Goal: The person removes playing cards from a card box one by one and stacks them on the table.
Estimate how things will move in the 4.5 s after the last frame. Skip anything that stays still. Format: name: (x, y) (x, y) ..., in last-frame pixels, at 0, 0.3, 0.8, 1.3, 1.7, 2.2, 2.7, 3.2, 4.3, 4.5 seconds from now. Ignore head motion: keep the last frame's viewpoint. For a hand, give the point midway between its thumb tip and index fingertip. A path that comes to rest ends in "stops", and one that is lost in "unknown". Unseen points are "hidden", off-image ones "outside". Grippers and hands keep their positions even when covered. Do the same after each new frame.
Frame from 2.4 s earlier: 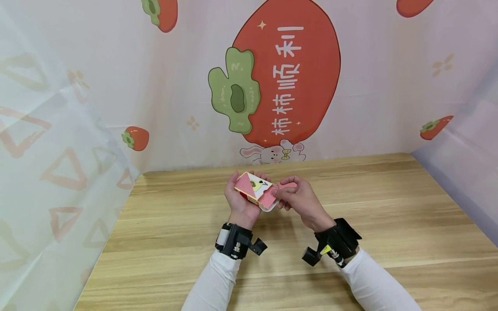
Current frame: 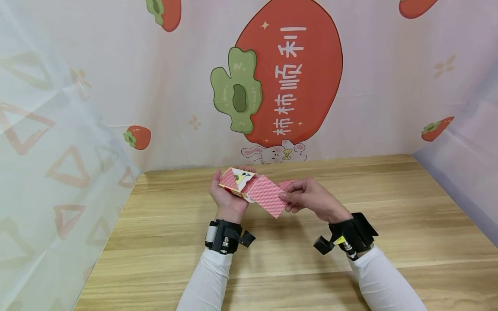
red-backed playing card: (268, 196) (269, 196) (275, 190) (287, 175) (290, 176) (294, 177) (294, 177) (293, 182) (292, 190) (291, 191)
right hand: (277, 198) (278, 197) (286, 197) (295, 186) (297, 185) (298, 187) (299, 188) (298, 191) (297, 197) (297, 198)

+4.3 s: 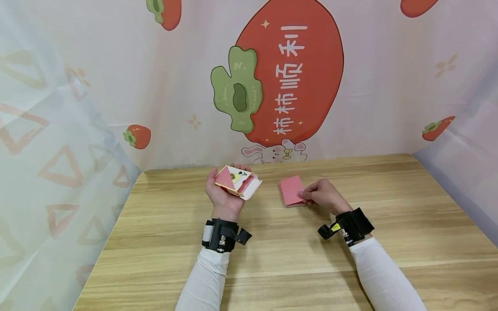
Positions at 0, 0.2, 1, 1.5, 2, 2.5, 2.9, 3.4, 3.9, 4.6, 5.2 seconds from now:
right hand: (297, 197) (297, 197) (297, 199) (298, 199) (298, 200) (298, 201) (299, 201) (299, 201) (299, 201) (299, 197) (286, 189)

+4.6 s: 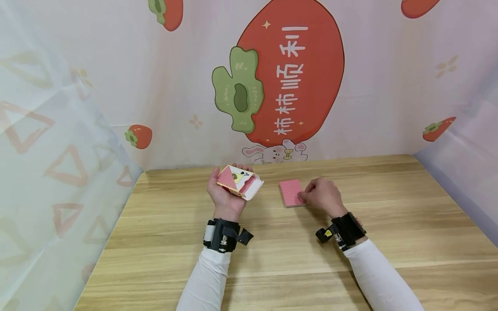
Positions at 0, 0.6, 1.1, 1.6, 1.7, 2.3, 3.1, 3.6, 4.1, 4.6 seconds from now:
red and white playing card box: (237, 181) (240, 180) (246, 183) (247, 183) (248, 183) (250, 183) (253, 183) stops
left hand: (222, 166) (225, 166) (234, 167) (234, 167) (235, 166) (238, 166) (240, 164) stops
right hand: (300, 197) (286, 188) (268, 191) (264, 196) stops

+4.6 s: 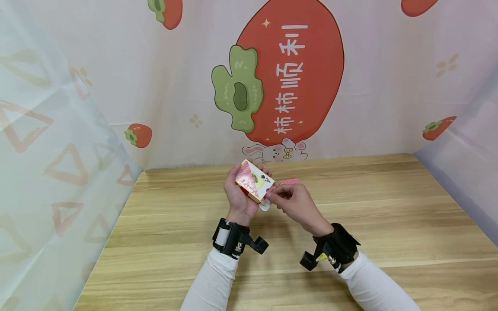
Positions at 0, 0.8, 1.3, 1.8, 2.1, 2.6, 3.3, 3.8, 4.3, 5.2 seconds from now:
red and white playing card box: (254, 181) (258, 181) (256, 183) (254, 184) (254, 185) (254, 186) (253, 185) (247, 184) (242, 183) (241, 182)
red-backed playing card: hidden hidden (271, 192) (270, 194) (269, 194) (270, 195) (270, 197) (271, 194) (282, 191) (298, 178)
left hand: (243, 162) (245, 162) (242, 165) (242, 169) (241, 170) (242, 171) (241, 171) (235, 169) (229, 169) (227, 168)
right hand: (265, 197) (266, 197) (267, 196) (267, 197) (267, 197) (269, 198) (271, 193) (275, 191) (288, 190) (301, 184)

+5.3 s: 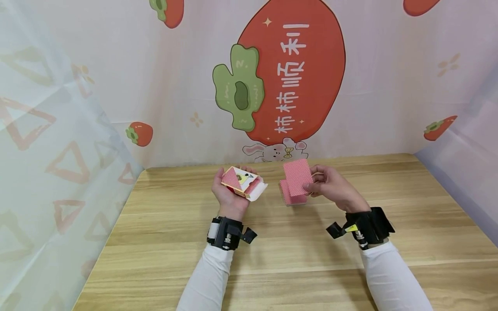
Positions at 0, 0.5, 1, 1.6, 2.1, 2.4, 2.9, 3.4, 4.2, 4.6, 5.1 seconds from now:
red-backed playing card: (298, 177) (298, 177) (297, 178) (295, 185) (292, 188) stops
right hand: (302, 183) (302, 184) (301, 182) (299, 189) stops

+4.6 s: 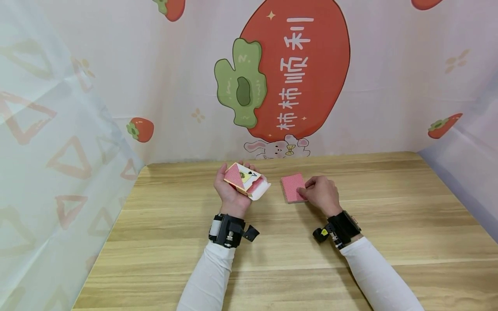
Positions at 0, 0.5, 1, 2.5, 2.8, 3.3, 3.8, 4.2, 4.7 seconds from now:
red and white playing card box: (244, 179) (244, 178) (247, 180) (253, 180) stops
left hand: (230, 162) (230, 162) (233, 164) (241, 161) stops
right hand: (299, 190) (300, 190) (289, 182) (266, 196) stops

